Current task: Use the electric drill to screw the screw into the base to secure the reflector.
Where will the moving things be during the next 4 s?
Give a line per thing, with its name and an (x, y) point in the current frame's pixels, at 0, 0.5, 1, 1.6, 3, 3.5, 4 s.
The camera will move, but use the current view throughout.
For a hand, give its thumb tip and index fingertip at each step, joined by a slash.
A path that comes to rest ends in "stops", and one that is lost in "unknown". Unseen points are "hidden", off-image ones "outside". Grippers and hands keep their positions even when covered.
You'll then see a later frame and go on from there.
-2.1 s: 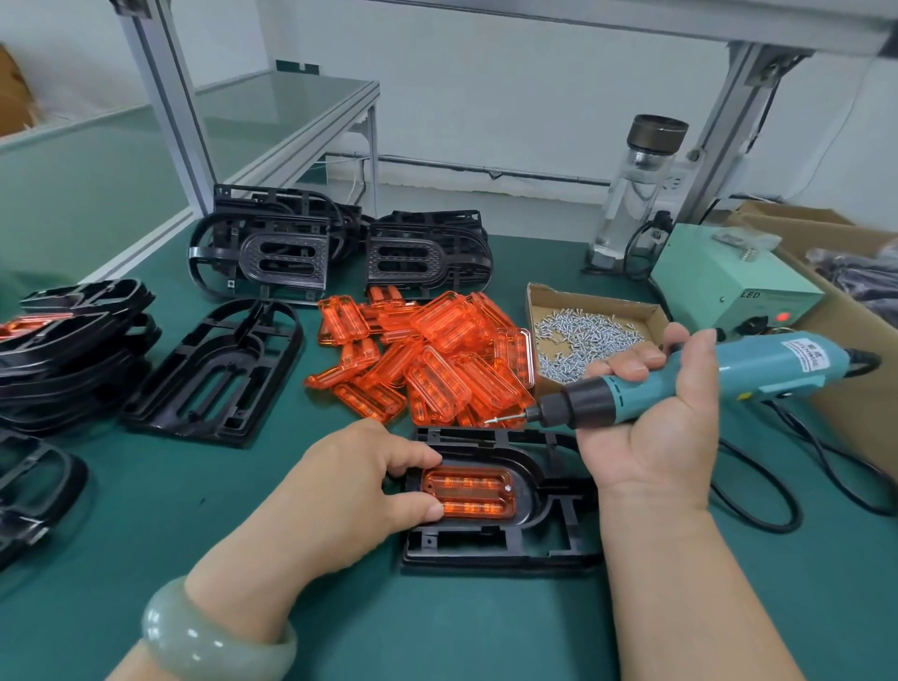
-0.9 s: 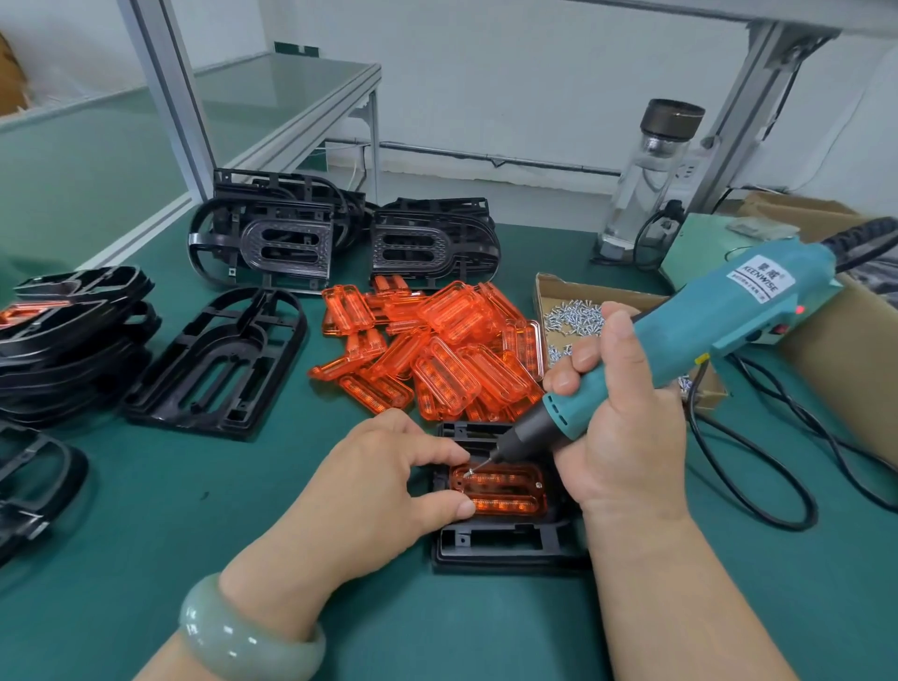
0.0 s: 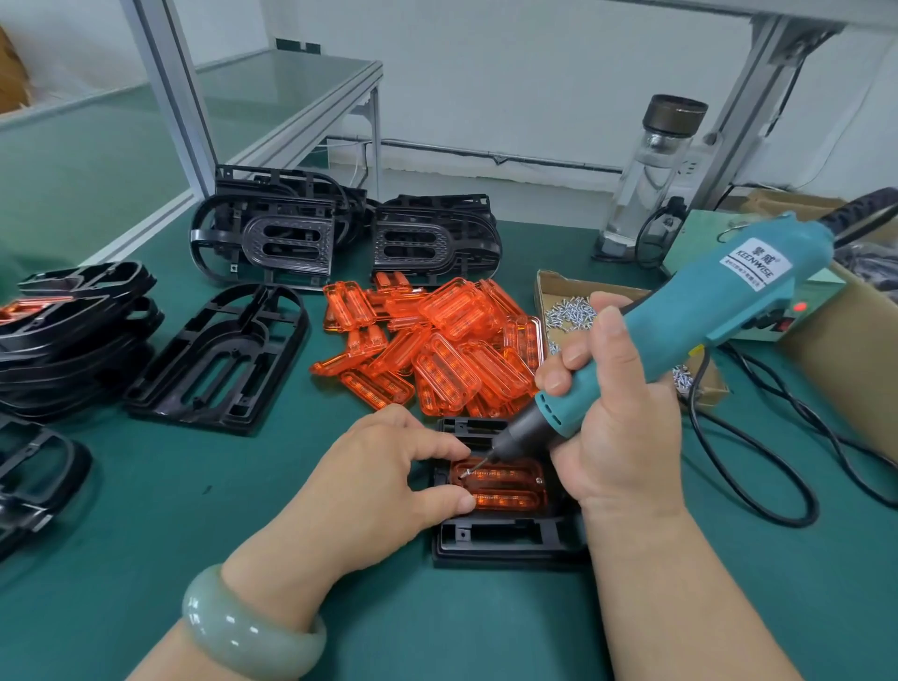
teal electric screwdriver: (666, 331) (659, 315) (574, 265) (541, 253) (734, 314) (781, 381) hidden
black base with orange reflector: (519, 498) (521, 499) (521, 501) (516, 499) (535, 492) (572, 486) hidden
left hand: (477, 497)/(478, 446) (475, 496)/(479, 445) (483, 498)/(495, 458) (487, 498)/(483, 481) (485, 489)/(483, 435) (617, 508)/(589, 393) unknown
right hand: (597, 309)/(590, 307) (573, 308)/(573, 300) (479, 304)/(482, 275) (446, 314)/(446, 282) (689, 271)/(682, 284) (791, 327)/(769, 335) unknown

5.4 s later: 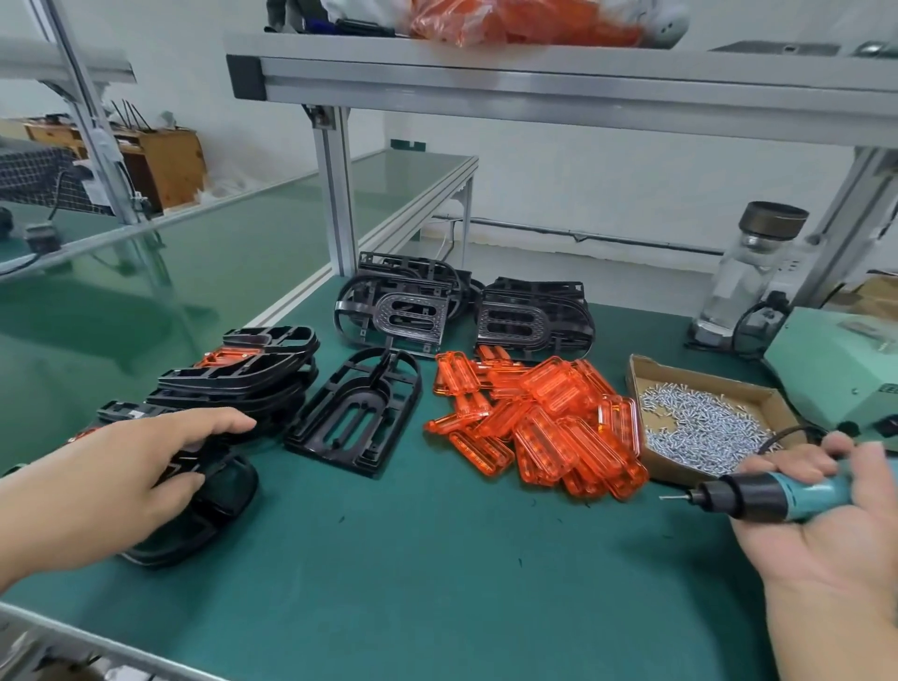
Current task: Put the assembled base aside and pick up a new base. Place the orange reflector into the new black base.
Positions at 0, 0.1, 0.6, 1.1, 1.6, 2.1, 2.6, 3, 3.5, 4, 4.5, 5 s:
teal electric screwdriver: hidden hidden (839, 487) (833, 459) (821, 453) (828, 449) (847, 475) (878, 491) (874, 497) (865, 495) (859, 485) (840, 484)
black plastic base: (394, 312) (394, 312) (394, 312) (394, 312) (389, 303) (384, 286) (449, 306) (548, 465) (579, 549) (569, 555) (573, 569) (578, 574)

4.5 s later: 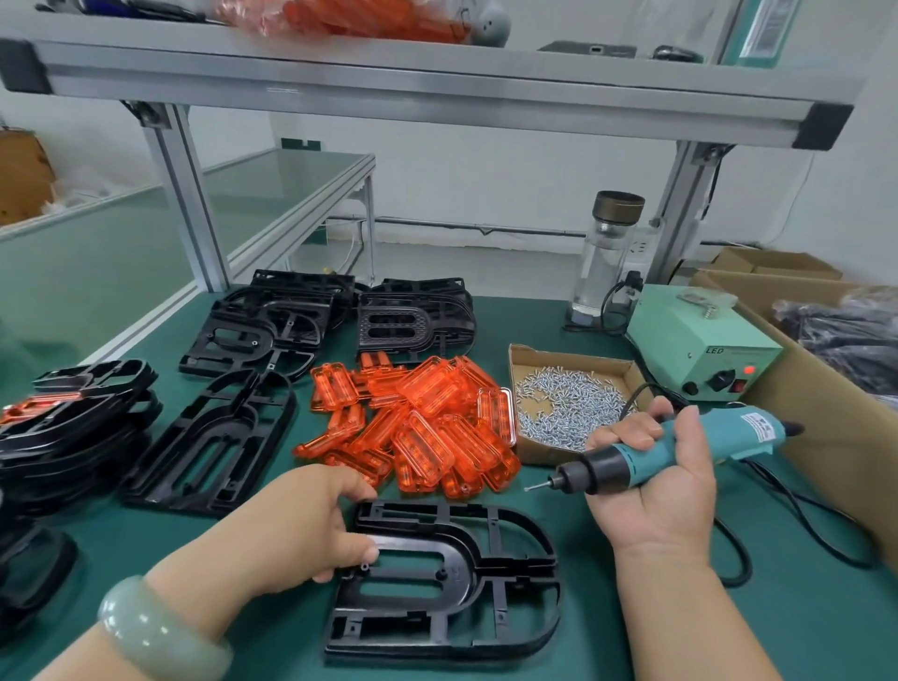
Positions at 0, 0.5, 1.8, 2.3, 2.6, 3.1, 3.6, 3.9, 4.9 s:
orange reflector: hidden (375, 443) (422, 436) (422, 452) (416, 451) (362, 455) (401, 505) (407, 578) (407, 578)
left hand: (388, 541)/(386, 485) (392, 422)/(386, 411) (442, 477)/(429, 406) (458, 508)/(425, 419) (431, 475)/(421, 403) (347, 426)/(372, 407) (385, 486)/(392, 488) (412, 537)/(403, 553) (410, 525)/(396, 549)
right hand: (703, 411)/(666, 400) (672, 401)/(652, 404) stops

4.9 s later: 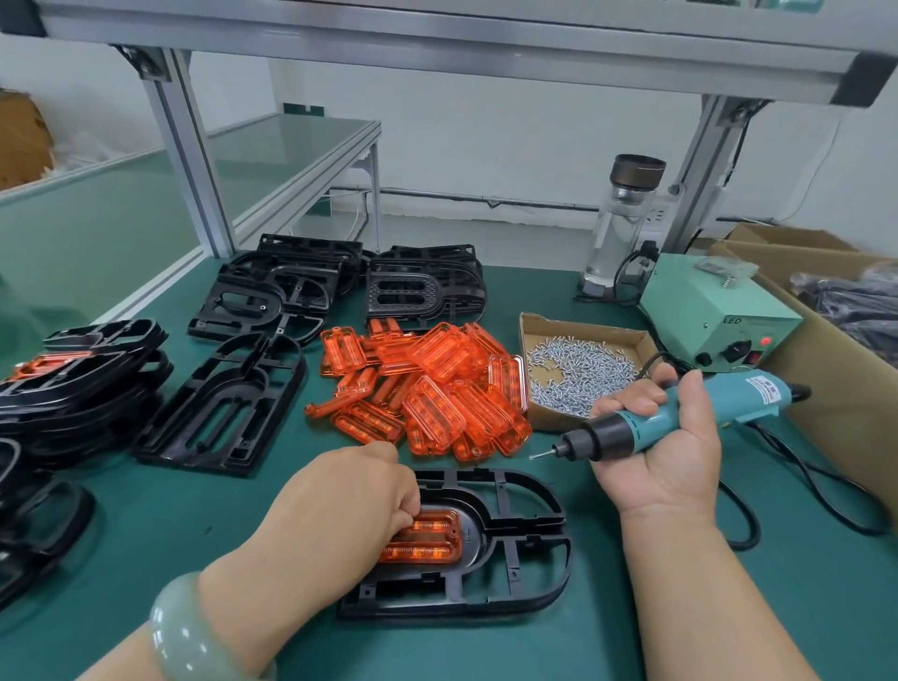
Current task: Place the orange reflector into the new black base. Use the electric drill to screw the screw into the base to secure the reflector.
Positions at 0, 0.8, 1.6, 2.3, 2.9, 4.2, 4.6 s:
teal electric screwdriver: (683, 414) (687, 416) (680, 404) (676, 406) (676, 408) (687, 448) (682, 454)
orange reflector: (418, 536) (442, 536) (459, 541) (459, 541) (459, 541) hidden hidden
left hand: (422, 486)/(408, 509) (459, 498)/(459, 505) (531, 387)/(552, 384) (576, 353)/(568, 364) (553, 320)/(556, 342) (464, 464)/(491, 464) (474, 473)/(497, 473)
right hand: (690, 367)/(667, 373) (691, 368)/(669, 372) (683, 359)/(662, 360) (680, 359)/(659, 360) (681, 361)/(661, 360) (705, 380)/(682, 390) (696, 389)/(682, 400)

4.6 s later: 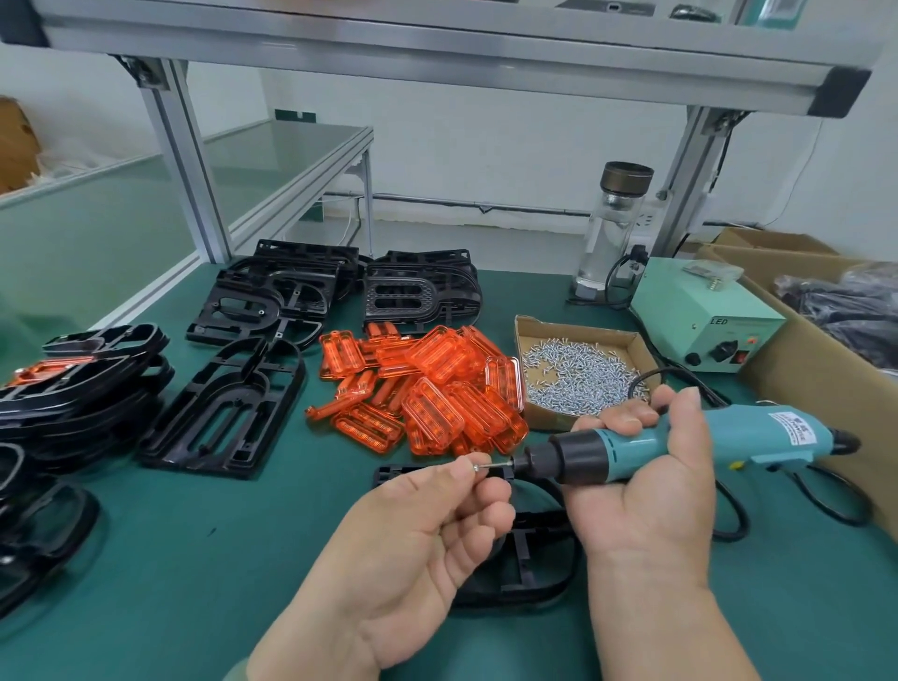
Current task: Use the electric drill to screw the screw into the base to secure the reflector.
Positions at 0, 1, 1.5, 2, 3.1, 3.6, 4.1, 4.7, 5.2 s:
teal electric screwdriver: (673, 448) (694, 461) (686, 465) (701, 444) (611, 356) (548, 322) (543, 325) (533, 328) (501, 331)
small silver screw: (477, 468) (480, 484) (483, 487) (489, 497) (470, 518) hidden hidden hidden hidden
left hand: (476, 468)/(497, 468) (470, 463)/(497, 493) (470, 470)/(482, 518) (439, 494)/(455, 491) (449, 502)/(461, 497) (446, 497)/(456, 497) (447, 495)/(454, 499) (446, 493)/(454, 494) (445, 496)/(448, 505)
right hand: (686, 385)/(672, 396) (679, 393)/(670, 420) (692, 388)/(685, 402) (669, 385)/(666, 403) (536, 350)/(545, 344) (461, 364)/(469, 341) (460, 369)/(463, 345) (450, 378)/(461, 366) (420, 405)/(427, 381)

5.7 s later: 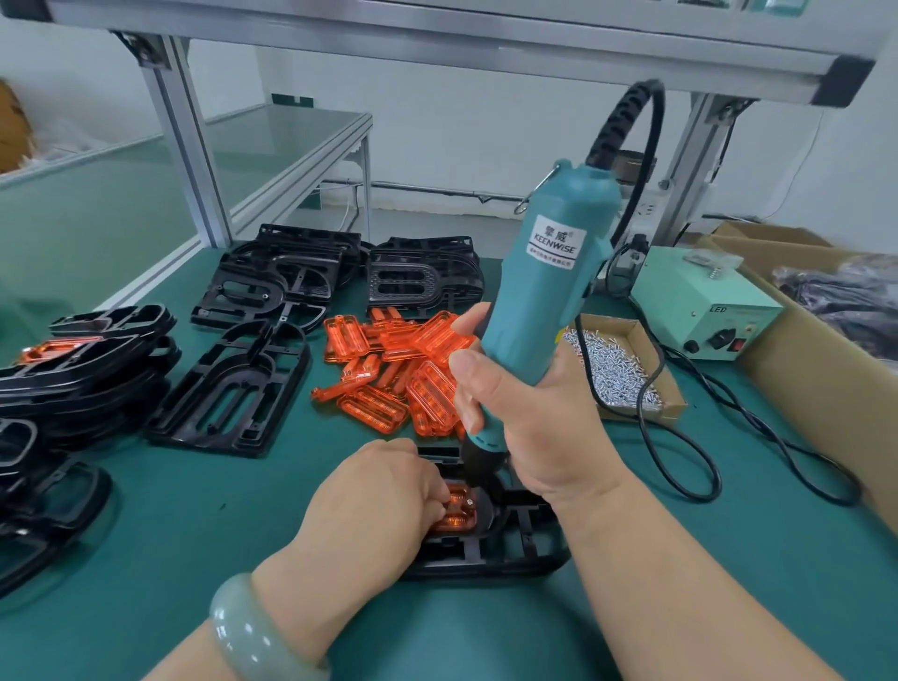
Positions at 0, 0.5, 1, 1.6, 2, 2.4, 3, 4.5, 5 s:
teal electric screwdriver: (536, 302) (605, 356) (637, 394) (653, 388) (653, 390) (652, 390) (652, 392) (659, 395) (670, 397)
left hand: (452, 478)/(457, 482) (450, 479)/(462, 478) (449, 466)/(450, 472) (550, 347)/(556, 340) (541, 364)/(558, 363) (560, 345)/(574, 347) (552, 308)/(561, 315) (518, 436)/(528, 430) (515, 424)/(528, 425)
right hand: (448, 353)/(456, 330) (601, 309)/(573, 324) (656, 348)/(619, 352) (672, 345)/(634, 348) (668, 346)/(633, 348) (668, 348)/(632, 348) (665, 348)/(631, 350) (688, 354)/(651, 355) (690, 352)/(660, 359)

